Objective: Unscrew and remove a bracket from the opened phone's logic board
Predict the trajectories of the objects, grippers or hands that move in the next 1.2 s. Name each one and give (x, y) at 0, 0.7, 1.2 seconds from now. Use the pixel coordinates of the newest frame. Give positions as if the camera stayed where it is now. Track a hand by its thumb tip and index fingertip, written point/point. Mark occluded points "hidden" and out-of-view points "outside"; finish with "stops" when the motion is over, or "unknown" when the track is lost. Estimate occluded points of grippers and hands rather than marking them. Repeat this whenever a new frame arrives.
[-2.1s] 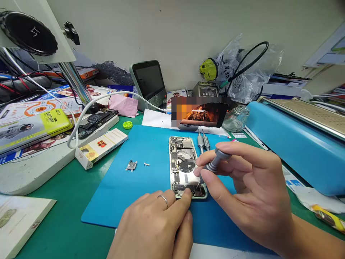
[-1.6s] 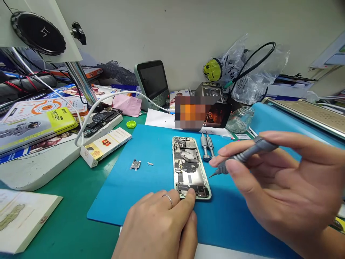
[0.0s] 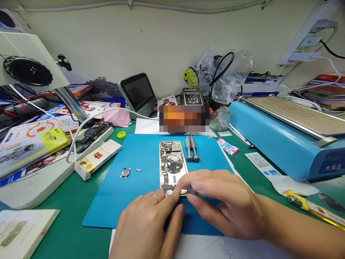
grey precision screwdriver: (192, 190) (205, 161) (206, 156)
right hand: (192, 194)/(184, 189) (200, 170)/(205, 148) (200, 165)/(207, 140)

